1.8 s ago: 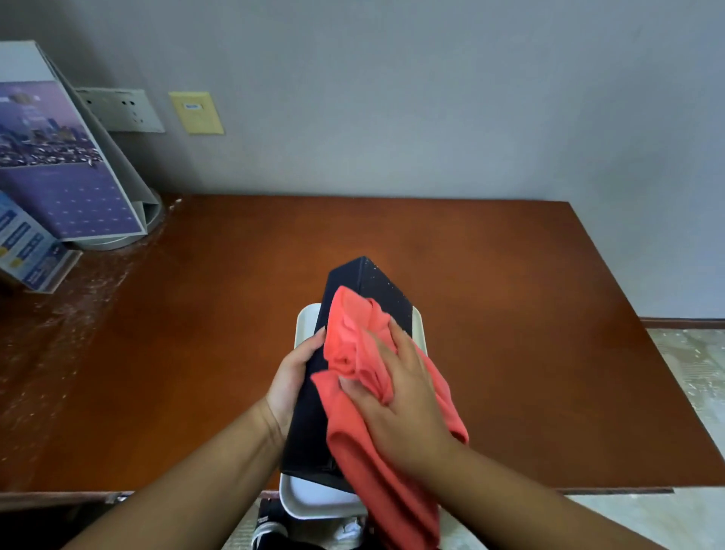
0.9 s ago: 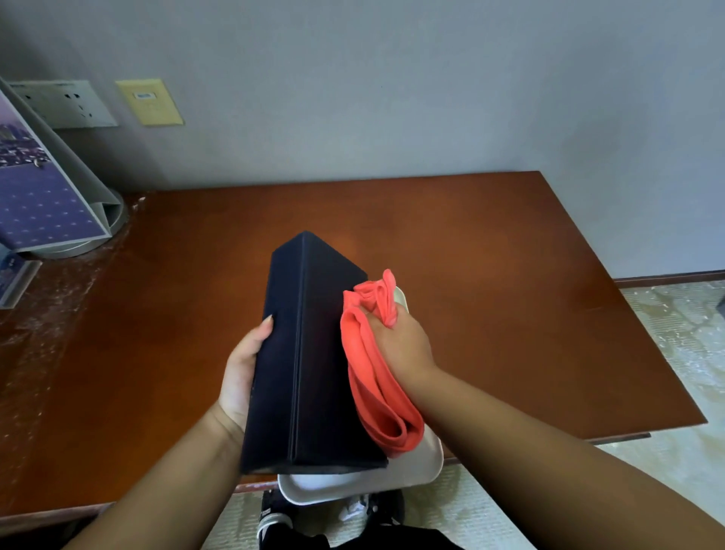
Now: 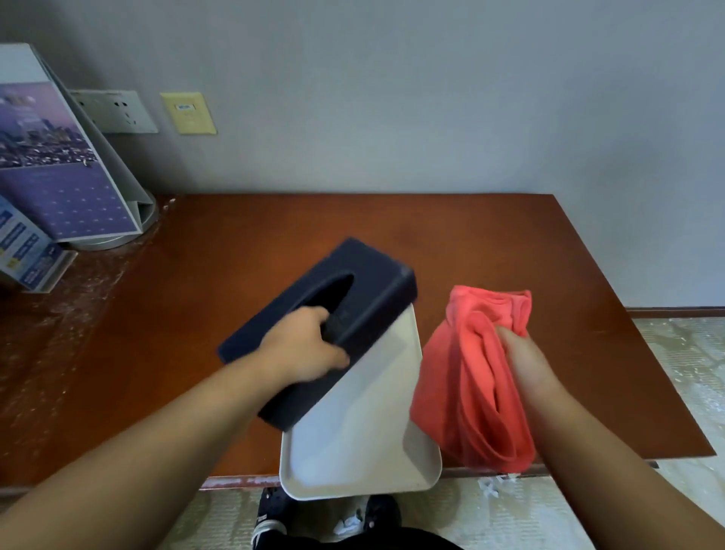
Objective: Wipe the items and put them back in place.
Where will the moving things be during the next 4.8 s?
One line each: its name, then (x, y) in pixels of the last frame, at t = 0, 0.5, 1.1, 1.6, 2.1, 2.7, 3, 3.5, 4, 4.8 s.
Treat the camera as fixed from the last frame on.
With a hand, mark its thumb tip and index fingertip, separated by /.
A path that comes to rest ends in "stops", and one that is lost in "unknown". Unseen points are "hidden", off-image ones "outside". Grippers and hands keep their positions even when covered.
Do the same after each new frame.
dark tissue box: (323, 329) (311, 355) (271, 355) (221, 319) (322, 278) (511, 253) (532, 265) (499, 227) (481, 206) (476, 210)
red cleaning cloth: (473, 380) (384, 335) (362, 371) (364, 410) (295, 357) stops
left hand: (341, 356)/(333, 341) (334, 385)/(345, 374) (282, 392)/(294, 379) (270, 323)/(248, 307) (337, 323)/(336, 299) (538, 203)/(527, 218) (552, 226)/(532, 232) (469, 228)/(441, 217) (451, 207)/(429, 203) (447, 229)/(429, 230)
right hand: (471, 322)/(469, 312) (355, 346)/(333, 316) (333, 344)/(322, 304) (322, 395)/(325, 340) (438, 288)/(428, 294) (579, 267)/(583, 272) (584, 287)/(582, 290) (555, 231)/(551, 241) (533, 209)/(533, 220) (522, 244)/(528, 256)

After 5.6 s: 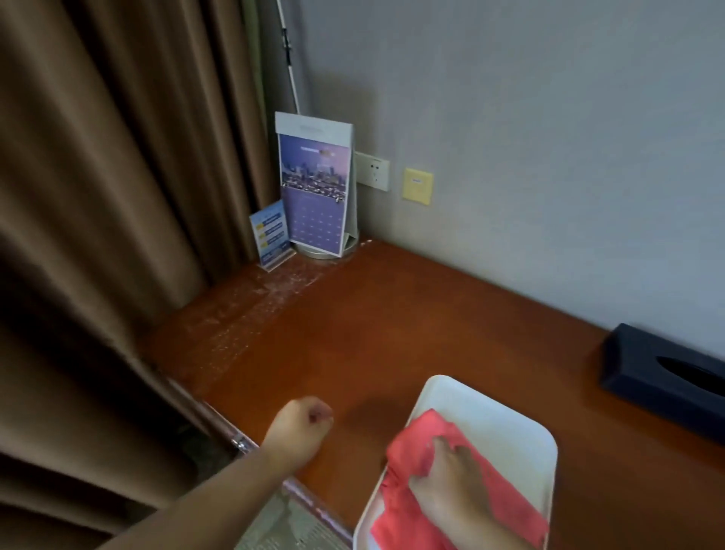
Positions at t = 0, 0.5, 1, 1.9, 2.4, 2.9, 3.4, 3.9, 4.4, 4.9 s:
red cleaning cloth: (447, 488) (458, 481) (468, 475) (453, 481) (485, 450) (470, 463) (510, 500) (478, 417) (473, 442) (454, 472)
small blue acrylic sign stand: (271, 235) (271, 235) (271, 235) (296, 227) (437, 347) (432, 356) (436, 328) (435, 386) (420, 346) (452, 349)

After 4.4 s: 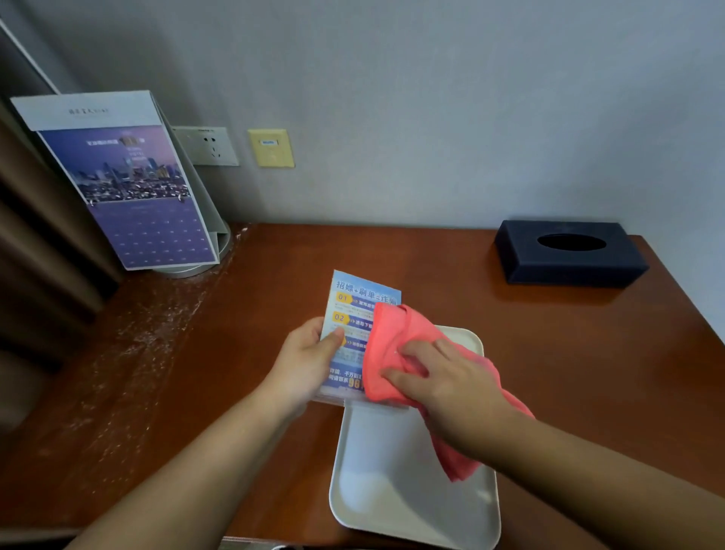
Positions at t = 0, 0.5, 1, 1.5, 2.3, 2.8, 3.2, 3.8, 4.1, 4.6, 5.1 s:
red cleaning cloth: (431, 380) (426, 417) (423, 413) (418, 369) (406, 366) (426, 446) stops
small blue acrylic sign stand: (360, 338) (393, 323) (407, 350) (407, 341) (372, 318) (343, 310) (328, 294) (270, 264) (266, 247) (282, 226) (278, 228)
left hand: (341, 329)/(352, 331) (367, 312)/(383, 312) (423, 315)/(447, 354) (381, 301)/(438, 343) (364, 328)/(395, 312) (380, 317)/(335, 277) (374, 316)/(319, 261) (296, 305)/(267, 278) (279, 294)/(274, 286) (287, 276)/(277, 247) (284, 266)/(272, 241)
right hand: (424, 412)/(396, 385) (440, 361)/(432, 344) (440, 392)/(418, 342) (413, 379)/(386, 342) (402, 410)/(369, 380) (368, 410)/(383, 351) (329, 380)/(333, 327) (300, 337)/(284, 304) (302, 304)/(297, 286) (291, 250)/(299, 245) (290, 251)/(299, 242)

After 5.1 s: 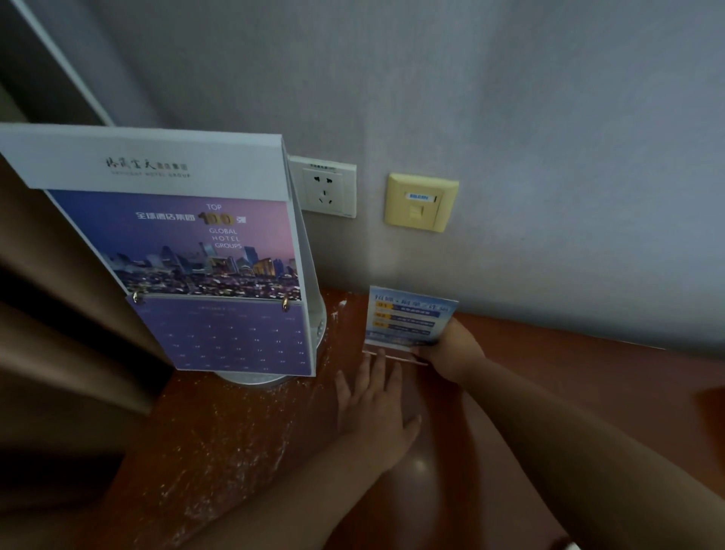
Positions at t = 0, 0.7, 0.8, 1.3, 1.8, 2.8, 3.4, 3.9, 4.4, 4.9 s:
red cleaning cloth: outside outside outside outside outside outside outside (620, 506) outside outside
small blue acrylic sign stand: (406, 324) (408, 343) stops
purple desk calendar: (198, 266) (198, 266) (198, 266) (196, 260) (443, 501) outside outside outside outside outside
left hand: (419, 401)/(395, 346) (199, 375)/(161, 356) (170, 333)/(131, 315) (57, 277)/(81, 247) (297, 447)/(342, 436) outside (484, 548)/outside outside outside outside
right hand: (409, 349)/(417, 330) (434, 408)/(443, 431) (408, 401)/(420, 443) (279, 297)/(285, 219) (620, 521)/(589, 509) unknown

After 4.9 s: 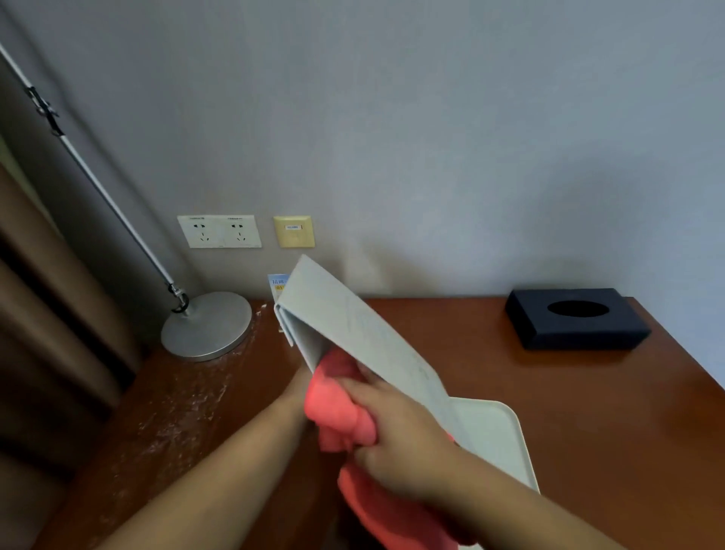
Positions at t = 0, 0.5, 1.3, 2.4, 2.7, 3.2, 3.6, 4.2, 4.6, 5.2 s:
red cleaning cloth: (374, 454) (357, 473) (406, 366) (428, 496) stops
purple desk calendar: (368, 352) (348, 362) (361, 401) (312, 297) (357, 307) (436, 314) (461, 313) (420, 269) stops
left hand: (328, 343)/(349, 355) (306, 363)/(313, 355) (291, 315)/(297, 329) (222, 253)/(226, 264) (274, 252)/(285, 268) (421, 265)/(393, 252) (416, 258)/(399, 250) (384, 226)/(394, 232) (379, 216)/(392, 236) (415, 478)/(366, 487)
right hand: (362, 444)/(325, 398) (342, 474)/(305, 441) (392, 321)/(382, 305) (425, 465)/(408, 460) (407, 454)/(417, 416) (425, 360)/(439, 341) (482, 293)/(477, 285) (464, 263)/(457, 260) (468, 262)/(463, 267) (504, 489)/(522, 494)

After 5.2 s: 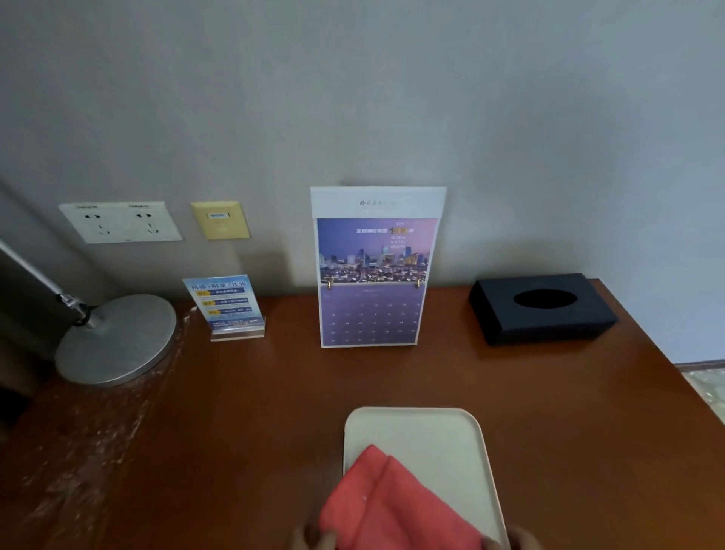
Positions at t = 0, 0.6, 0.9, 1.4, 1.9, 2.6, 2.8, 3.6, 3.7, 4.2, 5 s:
red cleaning cloth: (392, 508) (410, 537) (412, 546) (495, 532) (634, 518) (632, 508) (617, 527) (467, 514) (471, 509) (464, 441) (402, 442)
purple desk calendar: (375, 270) (375, 270) (375, 270) (375, 270) (375, 270) (375, 270) (375, 270) (375, 270) (375, 270) (375, 270) (377, 251)
white plastic tray: (421, 490) outside outside outside (710, 528) (673, 477) stops
left hand: (366, 518)/(315, 518) outside outside outside outside outside/(655, 509) outside/(651, 517) (312, 382)/(306, 359) (304, 346)/(295, 319) (327, 318)/(319, 320) (337, 329)/(340, 312)
right hand: (466, 527)/(484, 525) (486, 532)/(495, 549) outside outside outside outside outside outside/(407, 456) (431, 525)/(401, 440) (417, 384)/(422, 349) (356, 431)/(340, 396)

